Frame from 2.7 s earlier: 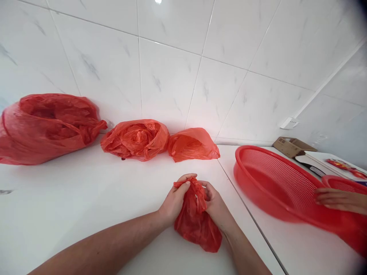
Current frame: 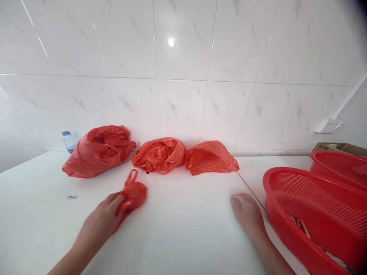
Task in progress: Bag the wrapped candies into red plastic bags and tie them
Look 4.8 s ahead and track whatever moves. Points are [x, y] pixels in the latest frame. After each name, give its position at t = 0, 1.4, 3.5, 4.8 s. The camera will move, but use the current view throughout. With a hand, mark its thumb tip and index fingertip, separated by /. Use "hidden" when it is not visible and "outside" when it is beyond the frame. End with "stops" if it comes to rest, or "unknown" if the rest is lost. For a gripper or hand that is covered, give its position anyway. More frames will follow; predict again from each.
small filled red plastic bag: [131, 197] [98, 201] stops
red plastic bag with handles: hidden [229, 191] [216, 196] [209, 214]
left hand: [128, 204]/[128, 205] [219, 200]/[224, 189] [205, 167]/[204, 174] [191, 196]/[206, 186]
right hand: [235, 201]/[232, 199] [237, 206]/[229, 193] [255, 200]/[250, 202] [225, 239]/[207, 218]

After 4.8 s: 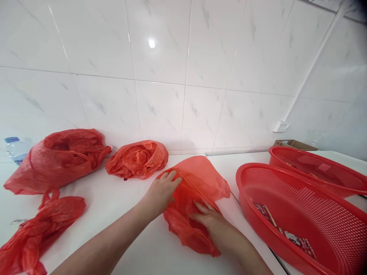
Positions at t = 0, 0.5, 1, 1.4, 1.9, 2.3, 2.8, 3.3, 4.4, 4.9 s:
red plastic bag with handles: [188, 214] [188, 218] [196, 218] [198, 223] [202, 238] [198, 222] [201, 236] [203, 227] stops
left hand: [170, 198]/[185, 187] [176, 198]/[183, 199] [185, 197]/[185, 186] [185, 200]/[187, 191] [184, 221]/[194, 215] [181, 205]/[186, 197] [179, 202]/[182, 197] [173, 192]/[180, 193] stops
right hand: [203, 235]/[186, 219] [191, 244]/[194, 240] [206, 211]/[204, 209] [208, 210]/[204, 204] [191, 185]/[194, 187] [183, 188]/[183, 177] [224, 268]/[213, 263] [301, 272]/[285, 240] [293, 228]/[278, 223] unknown

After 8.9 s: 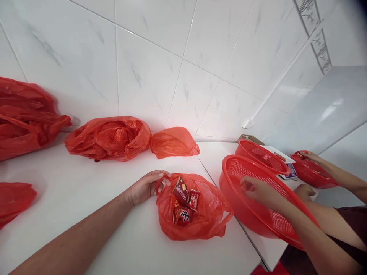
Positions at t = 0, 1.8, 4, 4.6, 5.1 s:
red plastic bag with handles: [191, 208] [190, 209] [176, 175] [190, 189] [183, 196]
left hand: [164, 175]/[170, 177] [164, 175]/[170, 177] [158, 164]/[160, 164] [173, 170]/[178, 173] [173, 170]/[173, 169]

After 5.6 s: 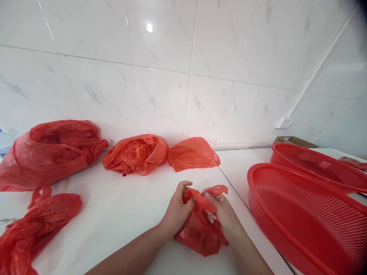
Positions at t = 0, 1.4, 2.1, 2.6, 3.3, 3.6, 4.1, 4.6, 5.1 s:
red plastic bag with handles: [202, 225] [205, 221] [208, 220] [217, 218] [221, 231] [192, 225] [75, 222] [51, 227] [51, 227]
left hand: [198, 201]/[195, 187] [199, 202]/[197, 206] [198, 206]/[198, 210] outside [221, 249]/[222, 219] [184, 240]/[186, 223] [51, 251]/[71, 228] [112, 230]/[125, 191] [184, 180]/[179, 164]
right hand: [205, 192]/[202, 199] [210, 198]/[206, 199] [218, 188]/[214, 184] [227, 190]/[223, 185] [210, 194]/[204, 193] [210, 194]/[207, 191] [208, 197]/[206, 193] stops

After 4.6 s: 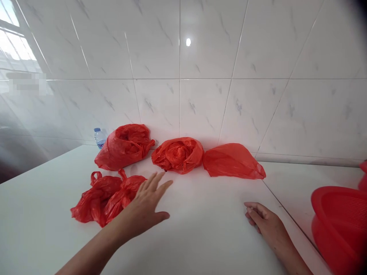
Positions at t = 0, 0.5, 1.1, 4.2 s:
thin empty red plastic bag: [233, 162] [233, 162] [239, 161] [243, 217]
left hand: [161, 212]/[171, 183] [220, 185]/[214, 168] [218, 174]/[216, 166] [224, 203]/[228, 206]
right hand: [248, 209]/[245, 205] [249, 208]/[245, 205] [254, 224]/[247, 218] [236, 205]/[236, 213]

